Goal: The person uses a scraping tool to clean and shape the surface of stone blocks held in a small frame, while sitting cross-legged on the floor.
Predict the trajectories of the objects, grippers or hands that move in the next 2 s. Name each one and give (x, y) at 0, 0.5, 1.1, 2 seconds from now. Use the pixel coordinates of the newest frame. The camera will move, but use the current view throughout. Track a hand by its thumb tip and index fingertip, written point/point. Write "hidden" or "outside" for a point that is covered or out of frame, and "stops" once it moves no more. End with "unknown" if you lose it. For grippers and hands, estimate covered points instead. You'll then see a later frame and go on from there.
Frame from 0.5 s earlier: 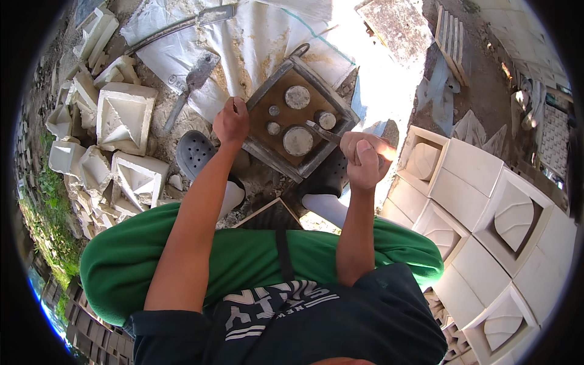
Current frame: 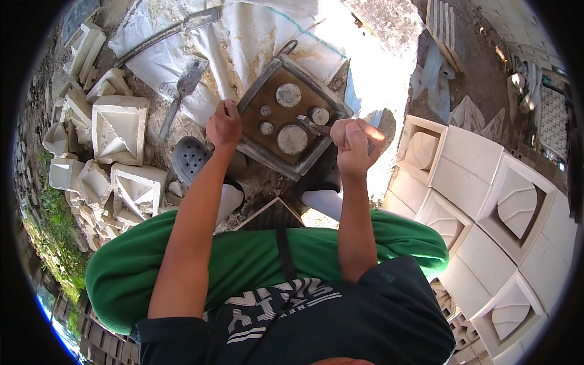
small metal hammer-like scraping tool: (318, 128) (323, 140) (315, 132) (306, 127)
right hand: (352, 129)/(344, 145) (350, 150)/(344, 162) (350, 122)/(342, 144) (346, 119)/(349, 144)

